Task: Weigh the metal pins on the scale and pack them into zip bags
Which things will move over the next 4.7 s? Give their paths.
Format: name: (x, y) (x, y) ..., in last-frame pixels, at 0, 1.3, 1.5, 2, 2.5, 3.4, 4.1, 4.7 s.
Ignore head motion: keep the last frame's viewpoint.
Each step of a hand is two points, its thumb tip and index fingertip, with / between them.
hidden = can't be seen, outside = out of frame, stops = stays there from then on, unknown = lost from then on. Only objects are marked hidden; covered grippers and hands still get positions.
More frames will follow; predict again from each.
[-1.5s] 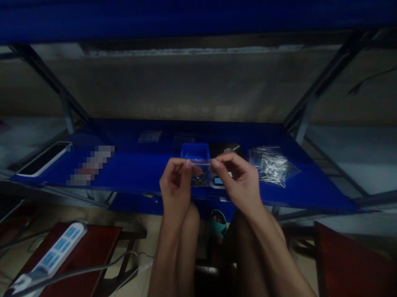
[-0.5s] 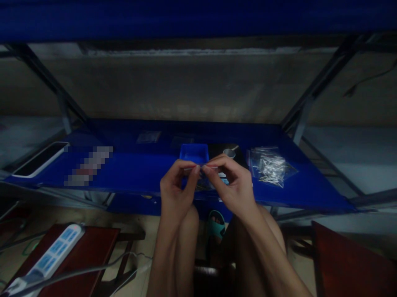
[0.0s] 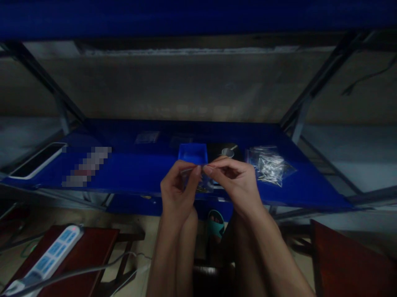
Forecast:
clear zip bag of metal pins: (203, 179) (257, 162) (257, 162) hidden hidden hidden hidden hidden
blue plastic bin: (193, 154) (192, 162) (192, 163) (201, 151) (241, 137) (262, 135) (240, 119) (221, 122)
bunch of metal pins: hidden (198, 175) (198, 175) (198, 170) (230, 156) (246, 151) (232, 141) (223, 142)
left hand: (200, 167)/(199, 172) (181, 169)/(174, 177) (179, 170)/(173, 181) (191, 161)/(180, 178) (211, 164)/(208, 163) (219, 173)/(213, 133) (208, 168)/(204, 136) (213, 158)/(212, 153)
right hand: (204, 169)/(206, 169) (264, 153)/(265, 154) (258, 156)/(260, 159) (241, 149)/(233, 144) (257, 149)/(255, 136) (266, 152)/(284, 134) (248, 146)/(263, 115) (236, 144)/(241, 114)

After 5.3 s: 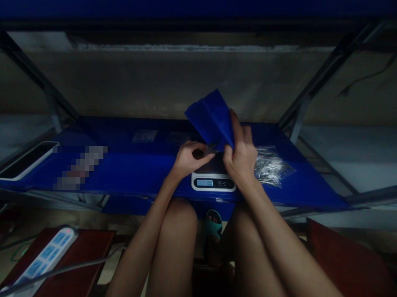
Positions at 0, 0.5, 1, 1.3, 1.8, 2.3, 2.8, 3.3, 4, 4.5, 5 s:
blue plastic bin: (212, 120) (213, 118) (235, 110) (250, 112) (172, 139) (139, 161) stops
left hand: (212, 155)/(208, 153) (213, 156)/(209, 152) (214, 158)/(212, 151) (211, 155)/(211, 142) (155, 154)/(166, 152) (118, 169)/(126, 167) (138, 144)/(141, 141) (186, 145)/(185, 141) (180, 144)/(179, 145) (181, 144)/(177, 146) (180, 146)/(181, 142)
right hand: (230, 145)/(230, 112) (230, 145)/(236, 112) (244, 144)/(262, 109) (248, 135)/(266, 112) (171, 161)/(187, 132) (251, 138)/(238, 134) (278, 143)/(262, 142) (273, 144)/(258, 142) (346, 185)/(338, 173) (348, 189)/(336, 177) (341, 184)/(321, 174)

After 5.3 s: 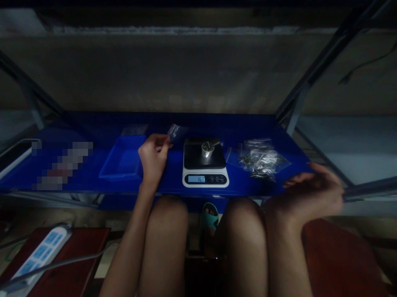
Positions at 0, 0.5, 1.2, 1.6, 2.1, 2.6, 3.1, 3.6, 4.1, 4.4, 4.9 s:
small metal measuring cup: (207, 150) (207, 150) (207, 150) (207, 150) (207, 150) (207, 150) (207, 150) (207, 150) (207, 150) (208, 150) (198, 148)
bunch of metal pins: (207, 146) (207, 146) (207, 146) (207, 146) (207, 146) (207, 146) (207, 146) (207, 146) (207, 146) (208, 146) (196, 145)
small clear zip bag: (176, 133) (168, 135) (163, 135) (168, 137) (152, 153) (152, 151) (179, 162) (181, 172) (173, 164) (179, 165) (175, 161)
left hand: (170, 138)/(168, 140) (172, 137)/(166, 144) (176, 146)/(174, 149) (180, 152)/(181, 152) (157, 171)/(155, 165) (159, 166)/(159, 165) (194, 178)/(186, 149) (193, 179)/(182, 157) (186, 162)/(173, 149) (193, 162)/(181, 148) (191, 162)/(178, 149)
right hand: (326, 176)/(311, 166) (310, 168)/(295, 160) (178, 141)/(178, 133) (181, 139)/(180, 139) (151, 161)/(159, 166) (161, 164)/(161, 165) (180, 155)/(181, 144) (182, 164)/(179, 149) (223, 136)/(224, 132) (205, 153)/(212, 143) (195, 155)/(198, 143)

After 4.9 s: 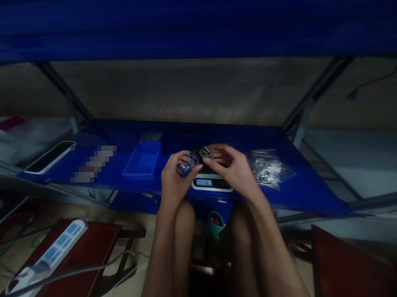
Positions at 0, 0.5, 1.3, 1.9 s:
bunch of metal pins: (205, 151) (197, 161) (177, 183) hidden
small clear zip bag: (187, 164) (188, 167) (176, 174) (191, 172)
left hand: (200, 166)/(189, 154) (201, 169)/(193, 156) (164, 156)/(182, 153) (186, 161)/(194, 163)
right hand: (204, 160)/(207, 150) (200, 166)/(200, 151) (213, 155)/(215, 151) (197, 161)/(197, 162)

